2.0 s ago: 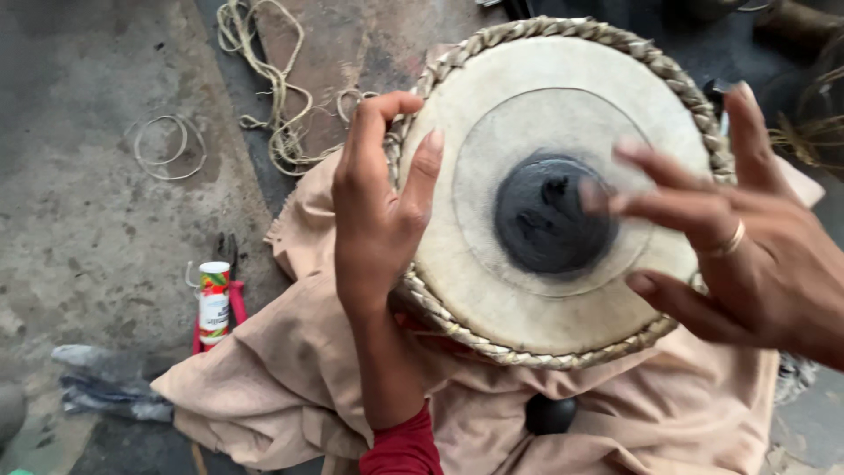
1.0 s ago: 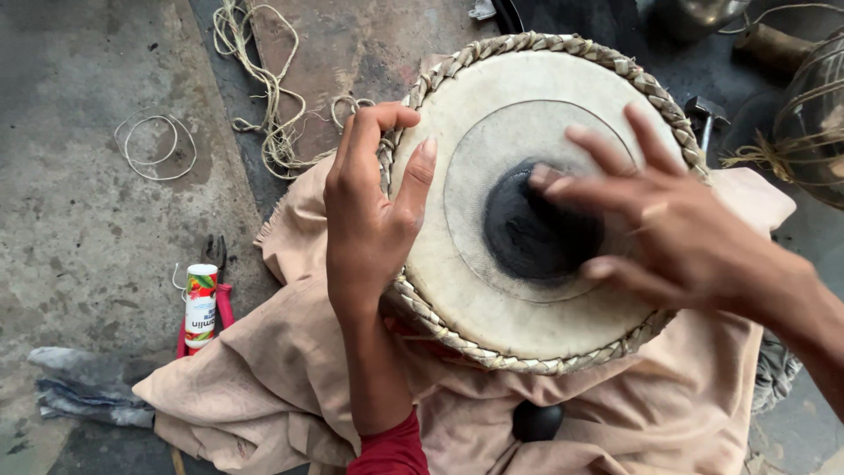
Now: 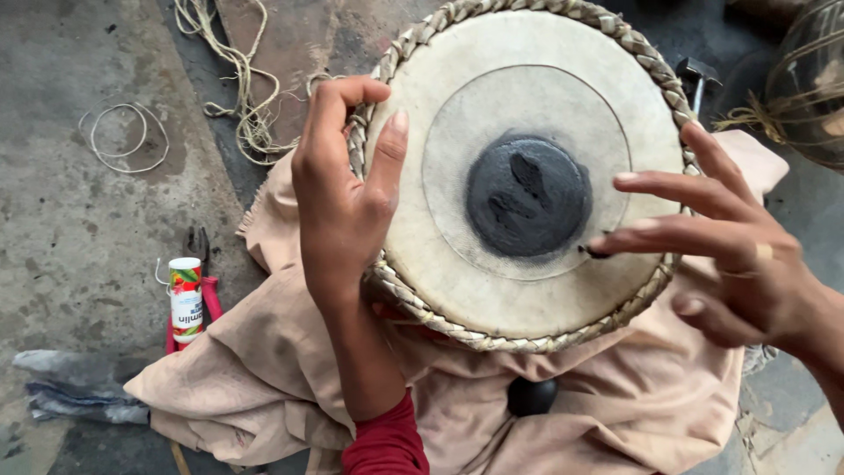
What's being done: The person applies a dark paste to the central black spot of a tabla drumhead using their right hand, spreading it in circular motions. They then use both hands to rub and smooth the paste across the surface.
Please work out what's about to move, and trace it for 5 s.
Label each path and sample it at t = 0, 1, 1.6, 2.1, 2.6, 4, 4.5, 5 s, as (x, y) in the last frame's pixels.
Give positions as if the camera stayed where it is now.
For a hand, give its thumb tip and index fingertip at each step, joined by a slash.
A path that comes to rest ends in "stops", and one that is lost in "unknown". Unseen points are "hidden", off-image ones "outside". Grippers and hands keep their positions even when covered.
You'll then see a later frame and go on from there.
left hand: (398, 116)/(379, 94) (410, 130)/(384, 92) (405, 126)/(376, 88) (395, 122)/(374, 85) (388, 122)/(367, 92) (381, 128)/(362, 103) (377, 128)/(361, 103) (376, 124)/(360, 105)
right hand: (681, 270)/(641, 234) (574, 213)/(519, 197) (580, 199)/(535, 179) (578, 205)/(534, 184) (594, 230)/(555, 211) (572, 200)/(536, 168) (570, 231)/(544, 209) (577, 248)/(552, 232)

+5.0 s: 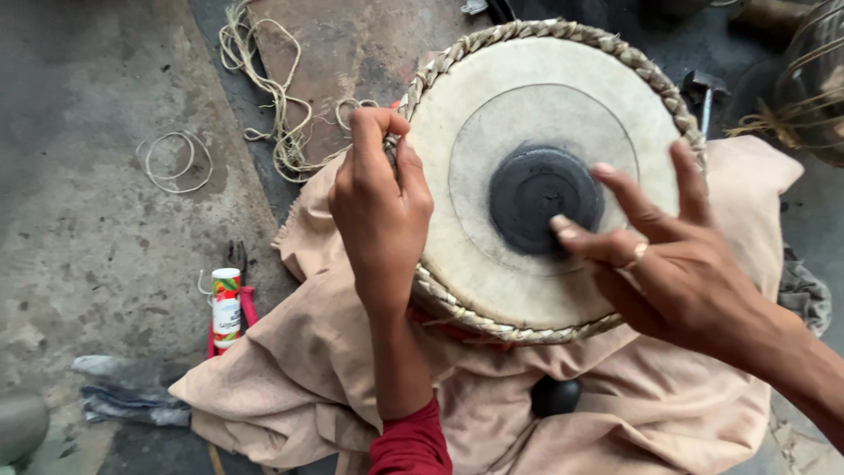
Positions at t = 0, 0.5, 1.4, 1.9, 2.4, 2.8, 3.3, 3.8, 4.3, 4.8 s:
left hand: (405, 143)/(391, 127) (405, 148)/(394, 129) (400, 143)/(389, 126) (392, 149)/(386, 131) stops
right hand: (595, 253)/(570, 237) (548, 249)/(525, 228) (572, 226)/(570, 204) (554, 193)/(542, 181) (546, 213)/(521, 199) (580, 266)/(570, 252) (600, 252)/(585, 239) (577, 198)/(571, 180) (557, 198)/(543, 185) (556, 196)/(542, 182)

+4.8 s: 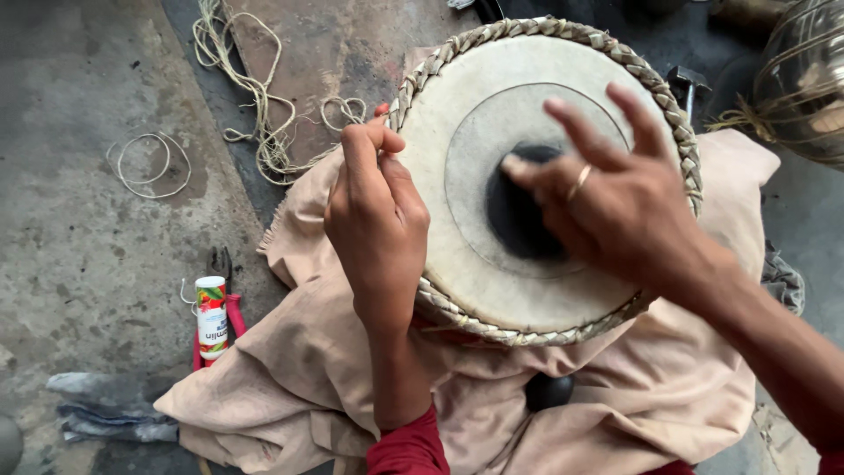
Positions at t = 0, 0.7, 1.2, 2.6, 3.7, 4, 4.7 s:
left hand: (383, 154)/(385, 141) (384, 166)/(382, 156) (390, 150)/(343, 108) (440, 160)/(427, 143) (424, 157)/(415, 141) (421, 163)/(412, 149) (600, 269)/(607, 240)
right hand: (548, 195)/(534, 181) (608, 249)/(627, 226) (650, 187)/(685, 125) (606, 204)/(584, 170) (594, 174)/(576, 145) (610, 255)/(584, 221) (634, 248)/(594, 190)

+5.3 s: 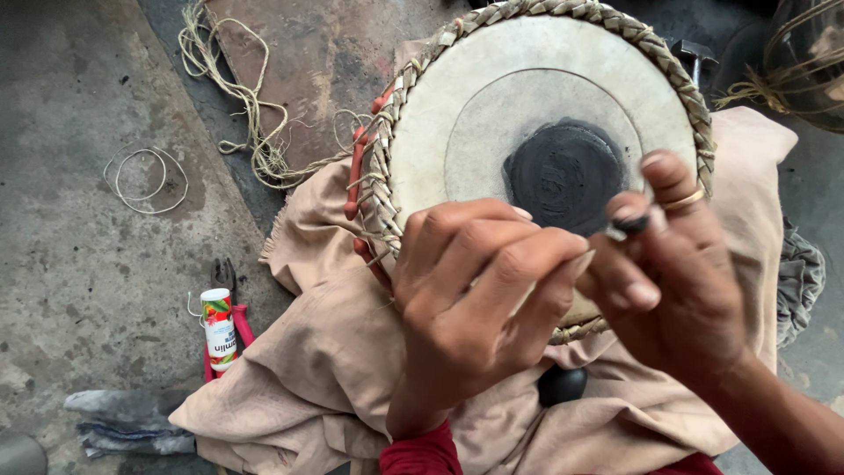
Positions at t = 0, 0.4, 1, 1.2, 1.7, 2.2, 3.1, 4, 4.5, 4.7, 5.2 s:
left hand: (570, 258)/(560, 249) (347, 139)/(357, 123) (307, 162)/(279, 189) (391, 134)/(381, 81) (389, 158)/(391, 85) (393, 163)/(395, 86) (392, 162)/(389, 89) (391, 163)/(385, 92) (388, 163)/(386, 94) (391, 165)/(389, 94) (384, 166)/(383, 99)
right hand: (667, 219)/(657, 173) (674, 221)/(704, 202) (664, 127)/(688, 92) (611, 197)/(607, 149) (564, 137)/(525, 117) (598, 217)/(575, 198) (559, 194)/(524, 169) (595, 151)/(588, 125) (569, 152)/(547, 129) (621, 198)/(609, 164) (602, 150)/(591, 119)

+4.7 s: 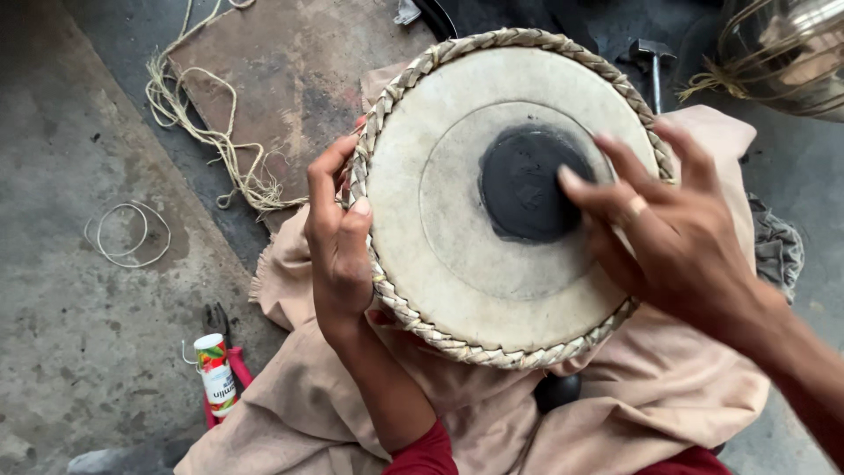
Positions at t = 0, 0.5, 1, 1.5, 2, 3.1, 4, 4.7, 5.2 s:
left hand: (360, 208)/(351, 138) (354, 209)/(346, 142) (374, 278)/(365, 274) (382, 233)/(348, 141) (382, 225)/(355, 138) (382, 230)/(360, 153) stops
right hand: (587, 212)/(571, 182) (561, 171)/(546, 145) (680, 82)/(667, 57) (553, 241)/(526, 210) (591, 218)/(565, 203) (525, 156)/(510, 138) (567, 232)/(551, 208) (549, 232)/(527, 213) (558, 174)/(560, 178)

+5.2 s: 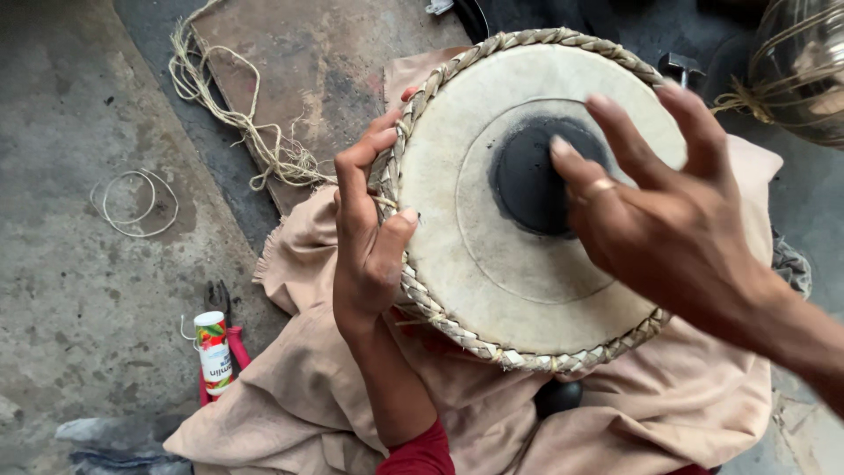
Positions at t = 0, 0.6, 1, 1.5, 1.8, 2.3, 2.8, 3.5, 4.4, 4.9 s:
tabla drum with braided rim: (546, 201) (540, 199) (537, 196) (541, 203) (551, 209) (551, 212) (555, 213) (557, 214) (556, 216) (549, 217)
left hand: (405, 221)/(389, 142) (402, 223)/(387, 147) (402, 215)/(369, 159) (298, 173)/(272, 137) (402, 214)/(394, 144) (404, 217)/(410, 172) stops
right hand: (587, 179)/(588, 184) (581, 170)/(565, 141) (709, 213)/(744, 186) (650, 124)/(642, 84) (582, 265)/(549, 237) (579, 192)/(558, 164) (528, 228)/(492, 209) (526, 192)/(505, 180) (595, 231)/(579, 207) (573, 182)/(555, 155)

